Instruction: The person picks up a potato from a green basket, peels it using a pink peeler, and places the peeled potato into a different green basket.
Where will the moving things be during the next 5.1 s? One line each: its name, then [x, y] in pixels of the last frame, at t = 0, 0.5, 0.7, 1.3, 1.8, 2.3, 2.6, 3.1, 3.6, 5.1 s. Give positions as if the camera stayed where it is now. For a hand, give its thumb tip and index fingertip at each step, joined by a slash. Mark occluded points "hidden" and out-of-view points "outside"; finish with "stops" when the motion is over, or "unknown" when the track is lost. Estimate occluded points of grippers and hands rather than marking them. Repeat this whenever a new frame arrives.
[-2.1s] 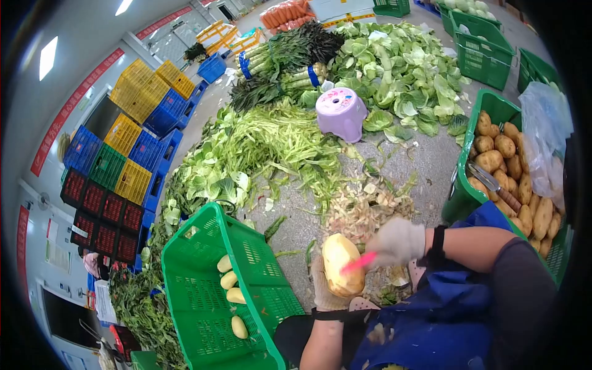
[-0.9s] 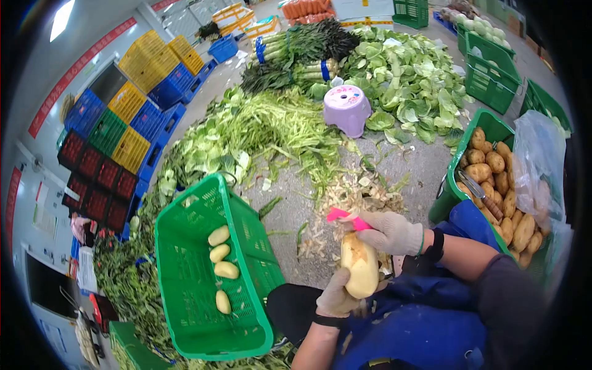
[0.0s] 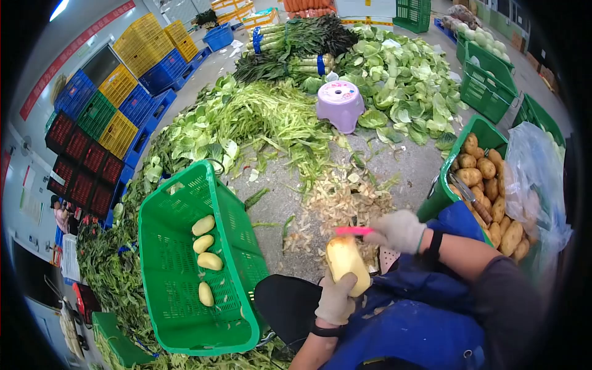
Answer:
pale peeled potato: [348, 265] [350, 260] [351, 259] [361, 262] [355, 264] [355, 264] [357, 271] [360, 270] [363, 278] [363, 275]
pink peeler: [354, 231] [361, 222] [360, 247] [366, 219] [366, 258] [367, 254] [371, 237] [376, 235] [380, 238] [375, 249]
left hand: [356, 278]/[349, 255] [366, 283]/[347, 249] [366, 278]/[345, 247] [358, 276]/[360, 250] [370, 280]/[350, 249] [371, 281]/[346, 249] [364, 290]/[359, 257] [351, 282]/[365, 254] [353, 283]/[365, 258] [352, 273]/[363, 260]
right hand: [367, 242]/[378, 235] [373, 233]/[385, 229] [373, 257]/[381, 246] [376, 237]/[380, 246] [378, 266]/[388, 258] [381, 262]/[385, 255] [382, 252]/[384, 250] [388, 245]/[389, 245] [391, 253]/[394, 249] [384, 267]/[392, 260]

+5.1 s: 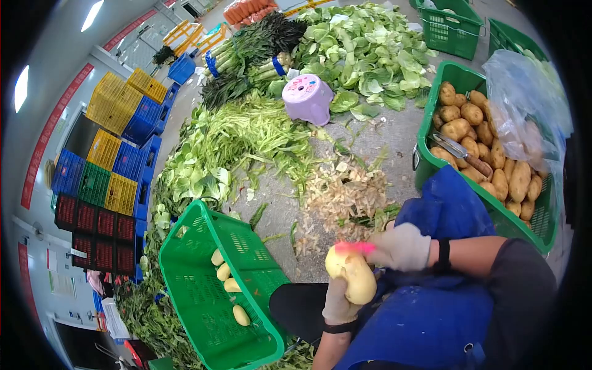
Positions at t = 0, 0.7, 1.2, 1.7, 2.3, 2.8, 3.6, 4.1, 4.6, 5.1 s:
pale peeled potato: [352, 275] [353, 275] [355, 283] [354, 276] [353, 279] [351, 273] [247, 286] [223, 312] [223, 312] hidden
pink peeler: [356, 248] [357, 260] [358, 262] [362, 235] [360, 259] [365, 262] [370, 218] [376, 203] [436, 163] [501, 107]
left hand: [334, 278]/[352, 257] [325, 274]/[351, 254] [325, 287]/[358, 261] [331, 283]/[352, 254] [323, 282]/[353, 257] [328, 272]/[349, 254] [236, 293]/[246, 273] [274, 222]/[277, 222] [398, 112]/[395, 100] [349, 205]/[356, 196]
right hand: [369, 264]/[378, 254] [370, 269]/[375, 258] [372, 273]/[375, 262] [374, 251]/[381, 244] [372, 270]/[378, 261] [376, 270]/[382, 259] [380, 231]/[387, 233] [385, 219]/[388, 220] [392, 205]/[393, 211] [482, 121]/[481, 138]

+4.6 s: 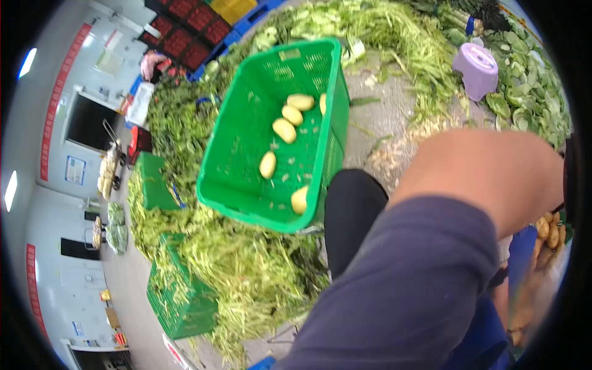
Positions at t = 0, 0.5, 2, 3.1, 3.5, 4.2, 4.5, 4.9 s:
pink peeler: [544, 220] hidden [565, 215] [539, 220] [460, 139] [465, 128] [459, 130] [440, 167]
large oblong brown potato: hidden hidden hidden [529, 177] [429, 134] [438, 155] [432, 159] [426, 156]

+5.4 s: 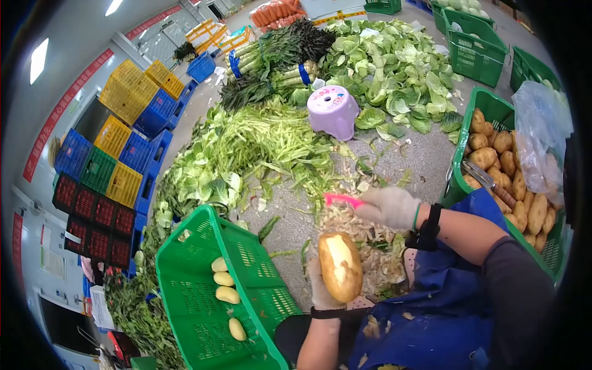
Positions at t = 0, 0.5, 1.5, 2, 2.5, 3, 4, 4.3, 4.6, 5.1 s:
pink peeler: [344, 200] [350, 195] [359, 231] [360, 235] [359, 247] [366, 233] [369, 232] stops
large oblong brown potato: [339, 266] [356, 236] [353, 254] [354, 251] [357, 251] [358, 246] [357, 248] [356, 253] [356, 251] [358, 243]
left hand: [311, 257]/[335, 241] [338, 226]/[353, 221] [341, 253]/[349, 250] [341, 249]/[342, 255] [342, 251]/[347, 249] [344, 243]/[344, 246] [349, 247]/[344, 248] [347, 254]/[342, 252] [346, 252]/[342, 250] [345, 242]/[344, 244]
right hand: [359, 211]/[365, 208] [363, 200]/[364, 201] [367, 236]/[371, 236] [367, 238]/[372, 236] [372, 244]/[377, 243] [374, 239]/[380, 239] [374, 241]/[379, 241] [373, 238]/[380, 240] stops

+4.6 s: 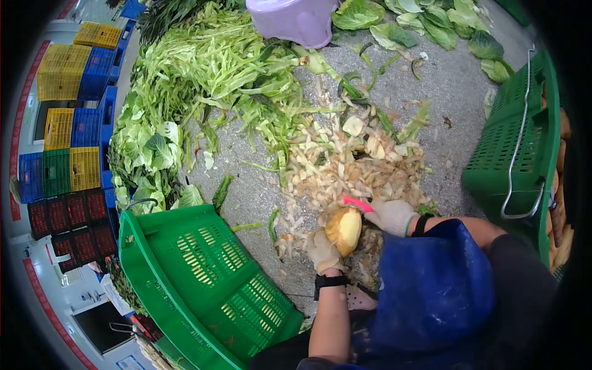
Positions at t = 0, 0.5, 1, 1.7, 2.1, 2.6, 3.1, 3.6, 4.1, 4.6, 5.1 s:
pink peeler: [357, 203] [363, 205] [363, 202] [349, 204] [349, 200] [355, 200] [343, 211] [350, 202] [349, 203] [345, 214] [347, 221]
large oblong brown potato: [343, 231] [346, 230] [346, 230] [331, 228] [334, 228] [339, 229] [337, 229] [337, 227] [340, 224] [338, 222] [337, 219]
left hand: [329, 234]/[323, 227] [325, 232]/[324, 229] [324, 233]/[320, 230] [307, 229]/[320, 225] [311, 230]/[325, 226] [317, 233]/[329, 227] [321, 234]/[334, 226] [320, 232]/[333, 224] [320, 226]/[337, 223] [319, 221]/[339, 217] [318, 219]/[342, 213]

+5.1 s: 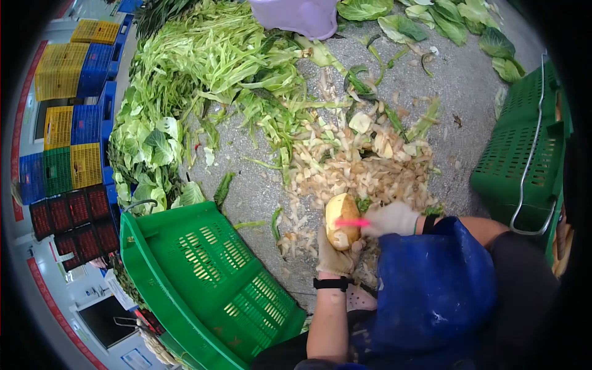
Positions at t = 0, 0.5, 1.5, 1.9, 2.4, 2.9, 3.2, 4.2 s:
pink peeler: [352, 223] [354, 190] [359, 209] [355, 219] [358, 198] [350, 212] [352, 204] [351, 198]
large oblong brown potato: [342, 221] [343, 219] [346, 224] [346, 225] [344, 229] [342, 232] [342, 233] [340, 228]
left hand: [323, 221]/[347, 215] [324, 220]/[344, 216] [324, 224]/[345, 218] [327, 226]/[347, 219] [321, 229]/[350, 223] [321, 230]/[347, 224] stops
right hand: [367, 226]/[376, 221] [366, 208]/[377, 204] [371, 222]/[381, 215] [370, 221]/[381, 216] [369, 214]/[380, 209] [365, 216]/[375, 212] stops

